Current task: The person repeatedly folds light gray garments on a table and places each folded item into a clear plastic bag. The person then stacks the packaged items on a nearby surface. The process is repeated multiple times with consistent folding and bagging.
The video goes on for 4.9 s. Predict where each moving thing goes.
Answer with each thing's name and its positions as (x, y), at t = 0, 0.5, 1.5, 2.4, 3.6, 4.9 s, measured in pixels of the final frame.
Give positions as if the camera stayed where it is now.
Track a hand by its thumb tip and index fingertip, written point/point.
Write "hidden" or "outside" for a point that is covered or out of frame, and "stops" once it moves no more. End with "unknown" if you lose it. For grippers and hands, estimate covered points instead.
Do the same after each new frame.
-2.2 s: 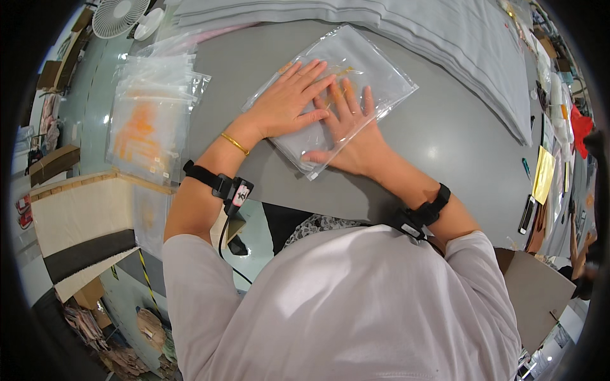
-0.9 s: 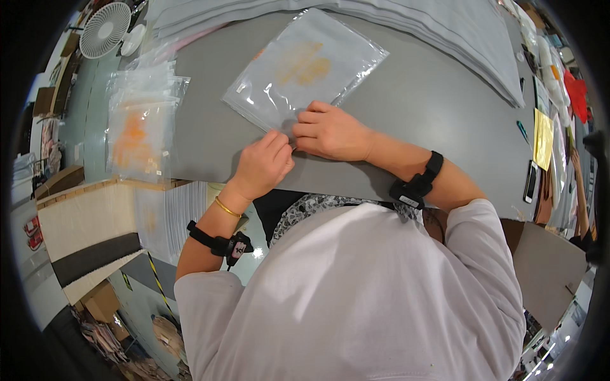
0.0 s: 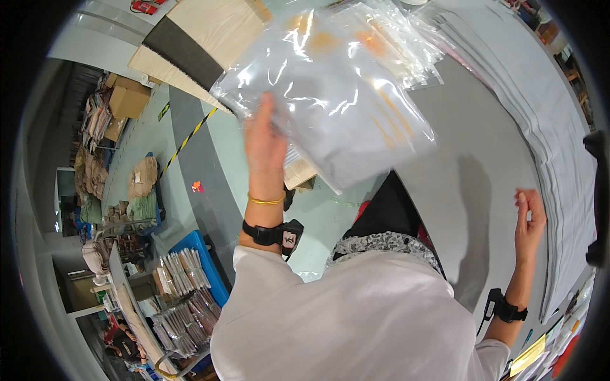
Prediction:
gray garment packaged in clear bag: (324, 103) (285, 110) stops
light gray garment: (539, 110) (539, 110) (586, 192) (510, 193) (538, 209) (552, 185)
left hand: (267, 99)/(274, 89) (256, 117)/(267, 110) (545, 127)/(540, 136) (413, 20)/(411, 10) (474, 159)/(474, 166) (508, 68)/(510, 67)
right hand: (520, 194)/(517, 191) (495, 222)/(494, 225) (572, 296)/(577, 290) (525, 275)/(533, 280) (516, 250)/(530, 243) (567, 247)/(570, 243)

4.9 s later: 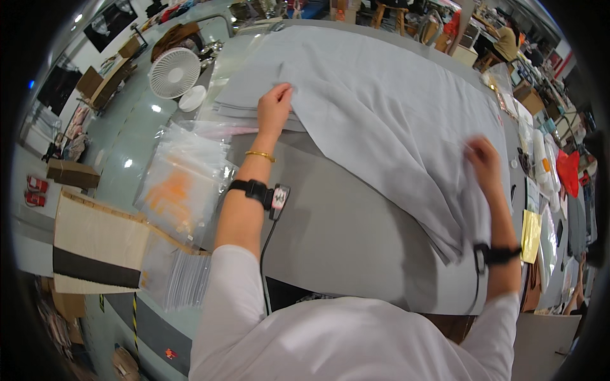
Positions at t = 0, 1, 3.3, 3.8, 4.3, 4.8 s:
light gray garment: (391, 148) (416, 169) (458, 121) (405, 272) (370, 230) (374, 228)
left hand: (287, 91)/(290, 87) (343, 140)/(354, 129) unknown
right hand: (468, 153)/(467, 149) (367, 158)/(366, 163) unknown

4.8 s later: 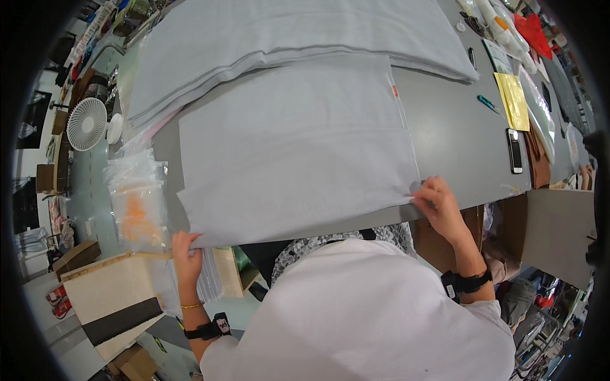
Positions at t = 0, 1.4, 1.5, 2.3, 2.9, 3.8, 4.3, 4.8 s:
light gray garment: (297, 152) (269, 154) (270, 152) (290, 155) (290, 155) (306, 141) (321, 148) (321, 175)
clear plastic bag with orange print: (139, 211) (139, 211) (139, 211) (130, 218) (123, 196) (181, 213) (233, 126) (251, 151)
left hand: (199, 244)/(194, 231) (241, 158)/(242, 154) (245, 161)/(241, 155) (148, 180)/(147, 177) (170, 169)/(170, 163) (161, 178)/(163, 167) (282, 164)/(270, 142) (274, 176)/(281, 156)
right hand: (415, 200)/(415, 187) (254, 165)/(254, 140) (282, 156)/(281, 127) (310, 162)/(293, 135) (247, 157)/(227, 146) (321, 156)/(308, 120) (287, 172)/(285, 134) (303, 178)/(296, 164)

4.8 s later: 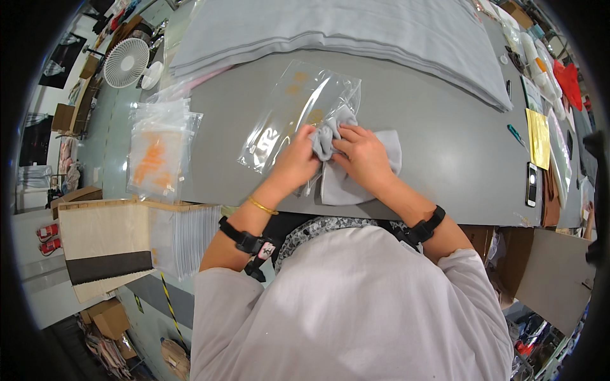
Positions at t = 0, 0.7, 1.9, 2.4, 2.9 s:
light gray garment: (355, 160) (302, 114) (282, 109) (289, 108) (291, 125)
clear plastic bag with orange print: (300, 116) (293, 109) (271, 110) (280, 107) (276, 120)
left hand: (309, 150)/(321, 133) (353, 203)/(350, 168) (259, 176)/(263, 168) (269, 180)/(268, 178) (293, 161)/(286, 125)
right hand: (337, 159)/(334, 143) (330, 144)/(307, 132) (300, 187)/(278, 162) (297, 175)/(291, 172) (330, 126)/(314, 95)

